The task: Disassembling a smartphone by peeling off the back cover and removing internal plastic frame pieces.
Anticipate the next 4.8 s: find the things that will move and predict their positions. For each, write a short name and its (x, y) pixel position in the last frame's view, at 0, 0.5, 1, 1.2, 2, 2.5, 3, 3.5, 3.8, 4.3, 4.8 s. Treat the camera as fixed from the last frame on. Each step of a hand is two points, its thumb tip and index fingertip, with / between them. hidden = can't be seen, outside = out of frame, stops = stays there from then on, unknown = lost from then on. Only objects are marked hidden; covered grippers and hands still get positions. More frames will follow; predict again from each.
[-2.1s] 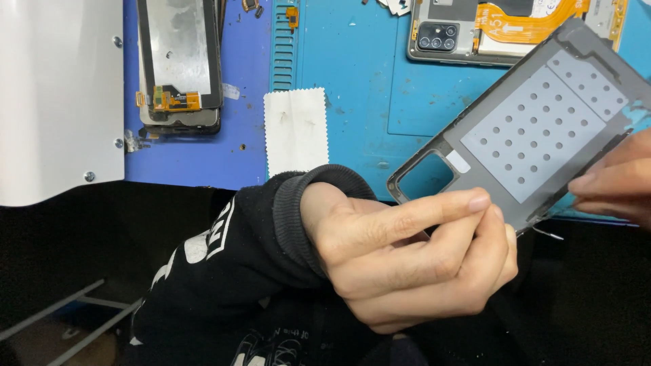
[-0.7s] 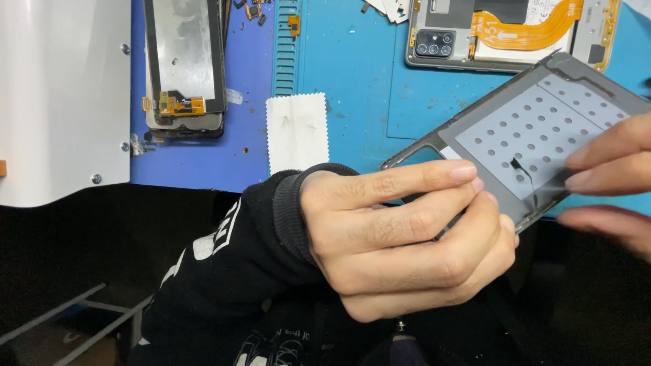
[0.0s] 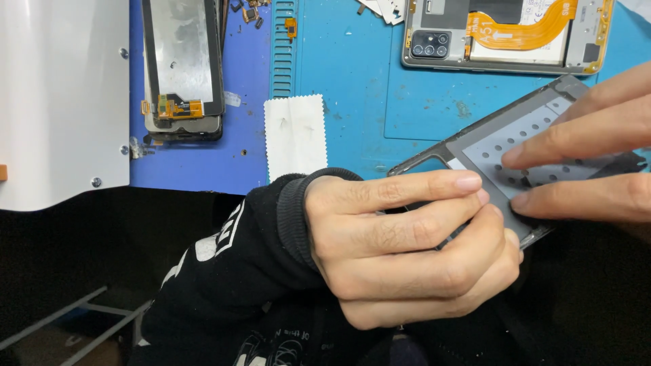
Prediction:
gray phone back cover: (524, 166) (514, 161) (512, 157) (513, 155) (518, 143) (505, 136) (499, 132) (507, 125) (501, 123) (503, 129) (492, 121)
thin black adhesive strip: hidden hidden hidden hidden hidden (504, 163) (499, 159) (504, 162) (500, 155) (493, 165) (493, 153)
left hand: (421, 218)/(466, 236) (414, 207)/(472, 221) (419, 202)/(473, 214) (415, 207)/(475, 221) (411, 214)/(460, 218) (424, 202)/(469, 201) (419, 203)/(466, 199) (423, 210)/(466, 198) (422, 204)/(469, 195) (416, 195)/(459, 205) (419, 198)/(462, 199)
right hand: (576, 208)/(527, 204) (593, 208)/(559, 191) (584, 179)/(563, 173) (568, 176)/(556, 144) (564, 225)/(520, 183) (588, 191)/(602, 157) (578, 186)/(589, 159) (548, 208)/(525, 184) (537, 214)/(516, 182) (538, 210)/(516, 176) (582, 189)/(568, 155)

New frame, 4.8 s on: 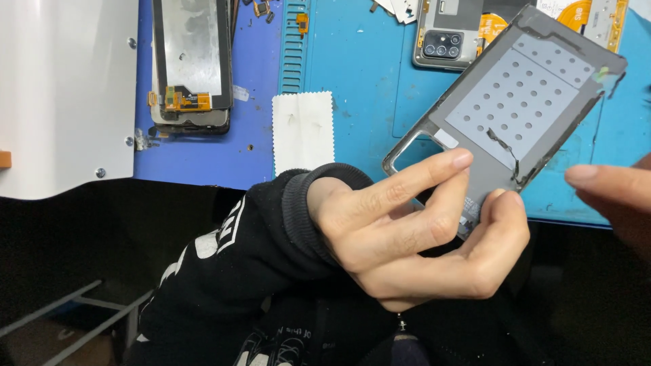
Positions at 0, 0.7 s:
thin black adhesive strip: (506, 148) (533, 158)
right hand: (584, 190)/(572, 156) (553, 218)/(556, 198)

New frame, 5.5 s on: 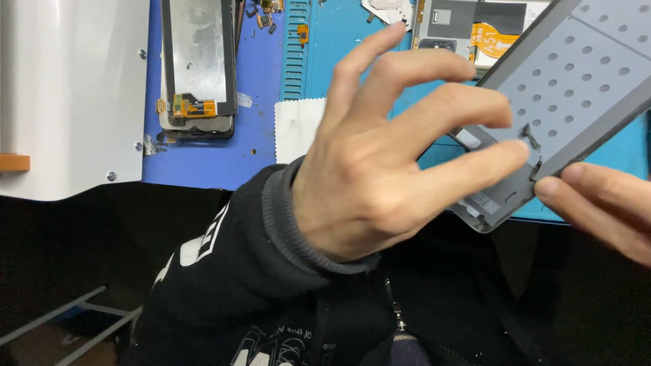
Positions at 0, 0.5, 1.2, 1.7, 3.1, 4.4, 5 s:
gray phone back cover: (557, 102) (558, 116) (546, 124) (575, 110) (538, 121) (544, 131) (541, 133)
thin black adhesive strip: (534, 150) hidden hidden hidden (403, 115) (410, 114) hidden
left hand: (456, 174)/(502, 151) (466, 191)/(496, 192) (355, 118)/(383, 103) (431, 142)/(442, 105) (413, 141)/(386, 139) (388, 142)/(401, 134) (453, 159)/(494, 113)
right hand: (590, 211)/(571, 185) (594, 207)/(568, 186) (628, 205)/(598, 187) (626, 202)/(588, 179) (577, 220)/(532, 196) (585, 222)/(545, 190) (579, 212)/(547, 188)

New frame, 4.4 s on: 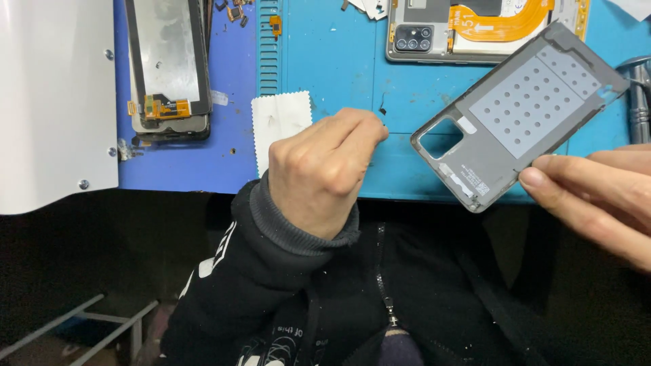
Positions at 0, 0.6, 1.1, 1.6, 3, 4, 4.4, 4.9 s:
gray phone back cover: (521, 115) (517, 118) (553, 112) (538, 88) (472, 111) (529, 72) (536, 165) (530, 196)
left hand: (365, 137)/(376, 129) (430, 151)/(466, 102) (441, 154)/(453, 137) (424, 119)/(419, 101) (507, 132)/(529, 116) (577, 186)/(615, 119) (554, 148)/outside (505, 156)/(529, 77)
right hand: (566, 204)/(525, 175) (558, 195)/(526, 173) (595, 160)/(570, 145) (597, 146)/outside (577, 162)/(627, 113) (627, 89)/(645, 62) (581, 101)/(615, 24) (586, 90)/(556, 69)

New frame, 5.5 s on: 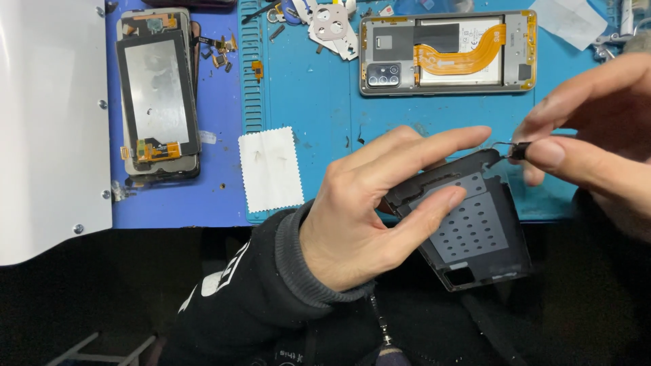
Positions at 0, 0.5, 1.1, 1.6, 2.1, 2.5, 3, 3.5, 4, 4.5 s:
gray phone back cover: (466, 222) (473, 220) (478, 233) (456, 213) (457, 205) (456, 202) (467, 199) (481, 185) (486, 186) (445, 171)
left hand: (456, 197)/(472, 138) (456, 192)/(471, 156) (462, 202)/(482, 172) (461, 188)/(473, 157) (460, 182)/(469, 147) (463, 180)/(472, 147) (468, 176)/(469, 145) (484, 176)/(461, 153) (491, 181)/(465, 155) (432, 151)/(397, 73)
right hand: (538, 147)/(548, 124) (560, 143)/(545, 106) (537, 163)/(550, 115) (558, 179)/(559, 114) (541, 184)/(538, 123) (546, 151)/(540, 126) (536, 157)/(558, 110) (541, 150)/(576, 89) (545, 158)/(572, 99) (466, 117)/(501, 61)

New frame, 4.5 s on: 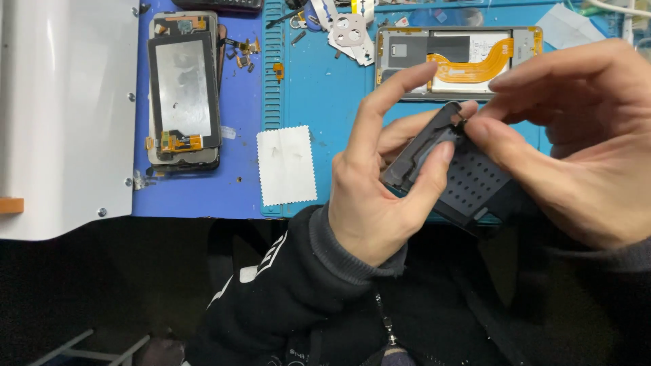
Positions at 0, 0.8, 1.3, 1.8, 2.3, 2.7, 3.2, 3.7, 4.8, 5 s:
gray phone back cover: (463, 173) (410, 211) (414, 214) (414, 218) (419, 218) (423, 220) (422, 220) (423, 217) stops
left hand: (451, 152)/(420, 78) (368, 171)/(384, 150) (371, 174)/(385, 157) (375, 172)/(385, 168) (382, 167)/(390, 167) (387, 165)/(394, 163) (387, 165)/(396, 159) (389, 169)/(395, 156) (391, 162)/(399, 116) (380, 162)/(375, 94)
right hand: (484, 122)/(520, 70) (428, 177)/(429, 137) (437, 170)/(447, 103) (441, 169)/(444, 104) (444, 167)/(454, 108) (450, 169)/(457, 106) (452, 169)/(461, 110) (462, 171)/(467, 140) (457, 163)/(467, 137) (456, 161)/(472, 131)

